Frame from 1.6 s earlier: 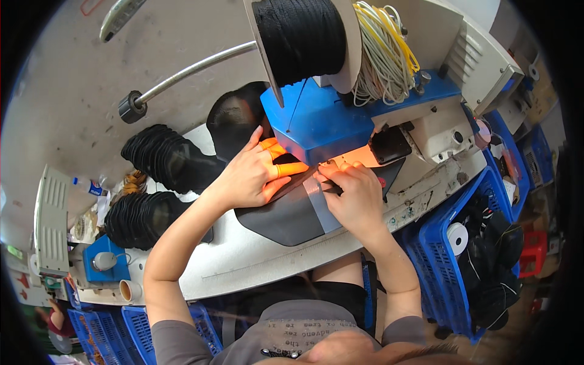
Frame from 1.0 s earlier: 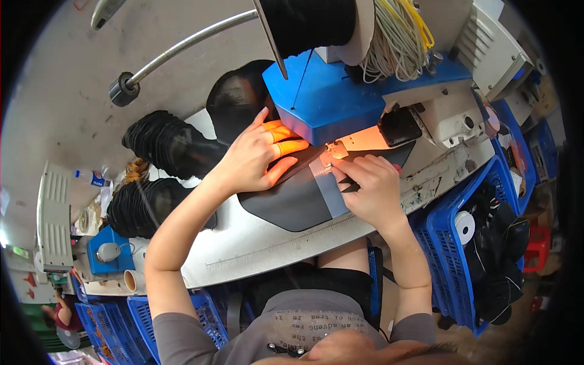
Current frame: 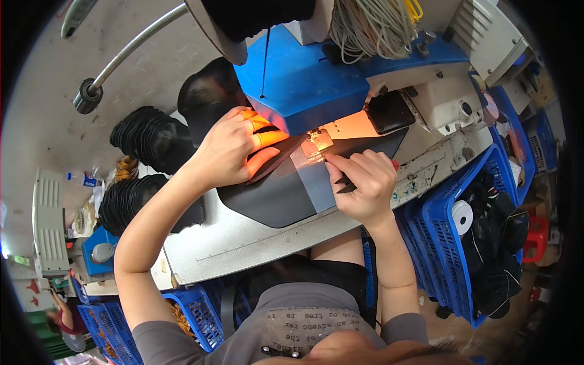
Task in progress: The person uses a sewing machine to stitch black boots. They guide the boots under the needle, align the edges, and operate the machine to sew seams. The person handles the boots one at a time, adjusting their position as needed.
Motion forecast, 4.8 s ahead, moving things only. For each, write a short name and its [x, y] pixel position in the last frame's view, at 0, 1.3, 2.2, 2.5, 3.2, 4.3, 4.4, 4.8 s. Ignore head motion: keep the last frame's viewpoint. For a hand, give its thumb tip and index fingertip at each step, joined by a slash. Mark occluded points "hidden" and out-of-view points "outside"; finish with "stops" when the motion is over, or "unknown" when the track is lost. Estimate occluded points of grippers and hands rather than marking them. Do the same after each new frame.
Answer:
red-handled thread snips: [349, 184] [347, 185] [346, 184] [346, 184] [315, 149] [338, 152] [338, 152] [340, 147]
black boot upper piece: [219, 108] [228, 158] [225, 185] [236, 188] [214, 197] [177, 206] [168, 202] [165, 204]
left hand: [272, 152]/[280, 137] [274, 170]/[272, 149] [280, 155]/[274, 133] [289, 147]/[276, 133] [285, 160]/[263, 165] [219, 223]/[207, 196] [221, 216]/[206, 192] [218, 147]/[205, 138]
right hand: [334, 168]/[332, 158] [328, 170]/[326, 160] [330, 168]/[328, 159] [329, 168]/[329, 160] [317, 159]/[324, 145] [319, 149]/[324, 134] stops

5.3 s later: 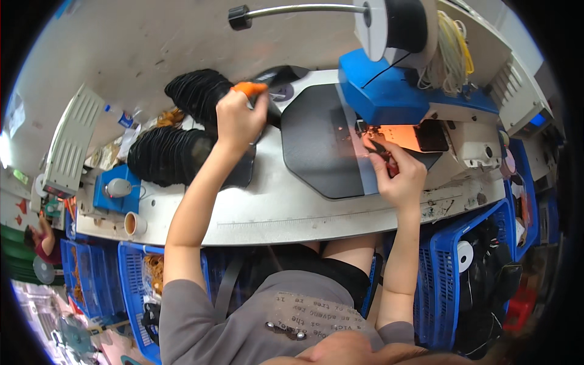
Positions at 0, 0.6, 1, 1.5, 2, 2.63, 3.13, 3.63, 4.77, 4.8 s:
red-handled thread snips: [386, 157] [378, 162] [373, 155] [374, 156] [379, 159] [390, 168] stops
black boot upper piece: [266, 87] [304, 120] [308, 111] [313, 106] [311, 101] [309, 116] [319, 141] [313, 121] [303, 148] [302, 148]
left hand: [266, 98]/[263, 92] [340, 172]/[349, 147] [342, 165]/[352, 139] [342, 162]/[353, 137] [331, 151]/[346, 135] [326, 152]/[335, 138] [341, 161]/[343, 147] [327, 146]/[333, 140] [338, 144]/[332, 149] [336, 144]/[331, 148]
right hand: [372, 153]/[380, 144] [372, 161]/[379, 148] [366, 153]/[372, 144] [364, 150]/[372, 143] [375, 154]/[376, 143] [386, 161]/[386, 150] [386, 162]/[384, 151] stops

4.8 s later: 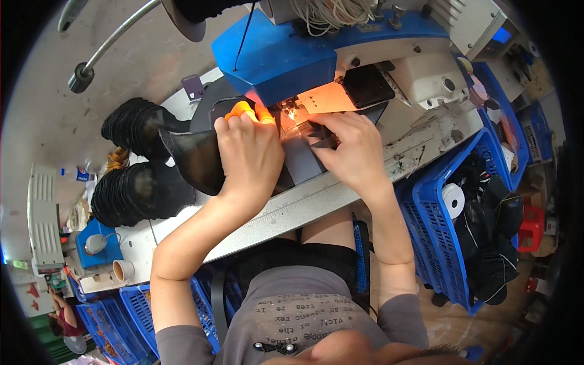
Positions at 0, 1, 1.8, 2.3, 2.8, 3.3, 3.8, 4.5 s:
red-handled thread snips: [327, 138] [306, 123] [318, 125] [318, 128] [318, 123] [306, 132] [306, 129] [322, 140]
black boot upper piece: [215, 155] [212, 169] [158, 186] stops
black boot upper piece: [162, 127] [162, 127] [162, 127] [154, 132] [184, 137] [192, 134] [194, 116] [193, 106]
left hand: [259, 133]/[255, 139] [282, 172]/[262, 140] [205, 155]/[190, 140] [189, 124]/[188, 126] [266, 166]/[265, 152] [273, 152]/[271, 132] [272, 139]/[275, 119] [253, 135]/[262, 118]
right hand: [319, 140]/[316, 121] [305, 128]/[306, 115] [308, 126]/[312, 110] [305, 125]/[308, 112] [319, 130]/[314, 120] [302, 139]/[302, 121] [299, 131]/[300, 112] [325, 138]/[312, 123]

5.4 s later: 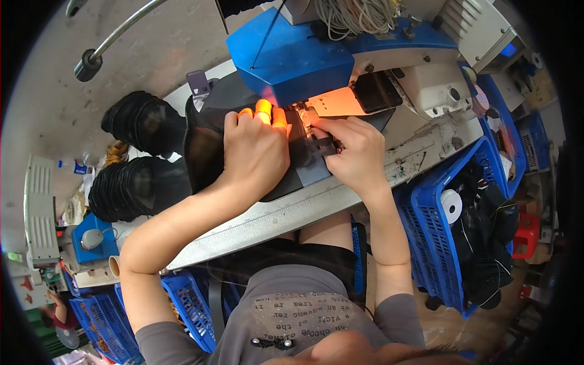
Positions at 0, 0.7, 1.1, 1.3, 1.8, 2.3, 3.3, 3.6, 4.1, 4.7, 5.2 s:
red-handled thread snips: [329, 147] [321, 162] [318, 166] [319, 166] [321, 166] [338, 164] [338, 161] [326, 139] [301, 124] [320, 128] [325, 130]
black boot upper piece: [223, 146] [227, 134] [223, 135] [224, 134] [221, 122] [208, 113] [232, 160] [220, 160] [224, 168] [158, 175] [157, 184]
left hand: [282, 130]/[274, 118] [271, 158]/[267, 135] [272, 162]/[278, 132] [271, 162]/[280, 134] [261, 151]/[275, 131] [254, 141]/[271, 118] [289, 132]/[273, 118] [279, 131]/[259, 134] [285, 146]/[261, 129] [197, 192]/[204, 174] [204, 134]/[194, 124]
right hand: [330, 144]/[318, 126] [322, 158]/[306, 142] [321, 160]/[308, 143] [322, 161]/[307, 143] [324, 162]/[306, 141] [340, 158]/[323, 137] [339, 157]/[324, 137] [333, 152]/[330, 130] [309, 131]/[315, 127] [312, 131]/[317, 115] [315, 129]/[320, 113]

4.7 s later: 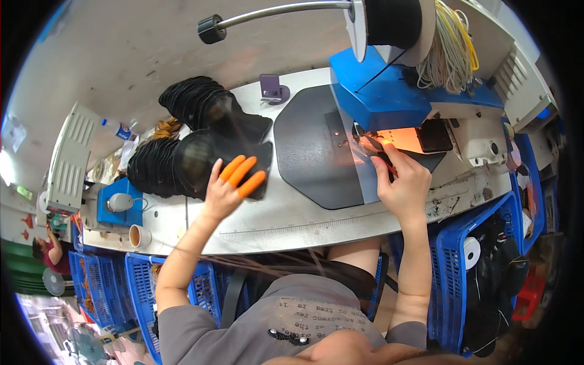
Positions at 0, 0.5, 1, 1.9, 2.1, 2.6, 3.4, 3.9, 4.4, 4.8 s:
red-handled thread snips: [384, 157] [388, 160] [387, 161] [377, 162] [377, 159] [380, 161] [393, 178] [393, 185] [377, 187] [377, 192]
black boot upper piece: [233, 116] [228, 117] [220, 101] [292, 137] [294, 131] [298, 117] [297, 125] [310, 150] [313, 141] [313, 142]
left hand: [251, 187]/[262, 172] [266, 135]/[258, 123] [235, 103]/[235, 105] [347, 169]/[350, 151] [347, 163]/[348, 144] [343, 154]/[349, 136] [328, 155]/[333, 140] [351, 151]/[342, 143] [337, 146]/[339, 137] [331, 172]/[327, 156]
right hand: [377, 158]/[383, 145] [380, 156]/[386, 144] [379, 162]/[385, 149] [373, 161]/[377, 148] [367, 152]/[375, 142] [368, 152]/[373, 140] [387, 165]/[386, 156] [390, 182]/[380, 161] [376, 183]/[367, 167] [376, 184]/[372, 169]

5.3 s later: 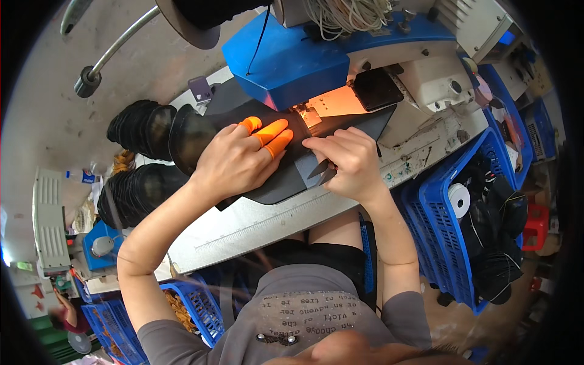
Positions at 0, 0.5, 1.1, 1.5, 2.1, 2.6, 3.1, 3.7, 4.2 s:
red-handled thread snips: [326, 171] [336, 168] [352, 166] [351, 164] [350, 162] [304, 128] [314, 126] [296, 223] [261, 238]
black boot upper piece: [219, 137] [213, 125] [204, 119] [210, 146] [238, 164] [221, 165] [224, 177] [210, 194] [249, 259]
left hand: [272, 157]/[285, 134] [268, 145]/[278, 122] [262, 132]/[265, 113] [272, 132]/[264, 115] [289, 128]/[272, 131] [274, 141]/[255, 129] [283, 165]/[264, 144] [253, 226]/[249, 202] [238, 243]/[237, 232]
right hand: [324, 162]/[311, 145] [336, 158]/[321, 142] [346, 155]/[333, 138] [344, 154]/[332, 137] [345, 154]/[333, 138] [320, 143]/[317, 122] [314, 130]/[316, 121] [278, 214]/[255, 205] [250, 237]/[235, 231]

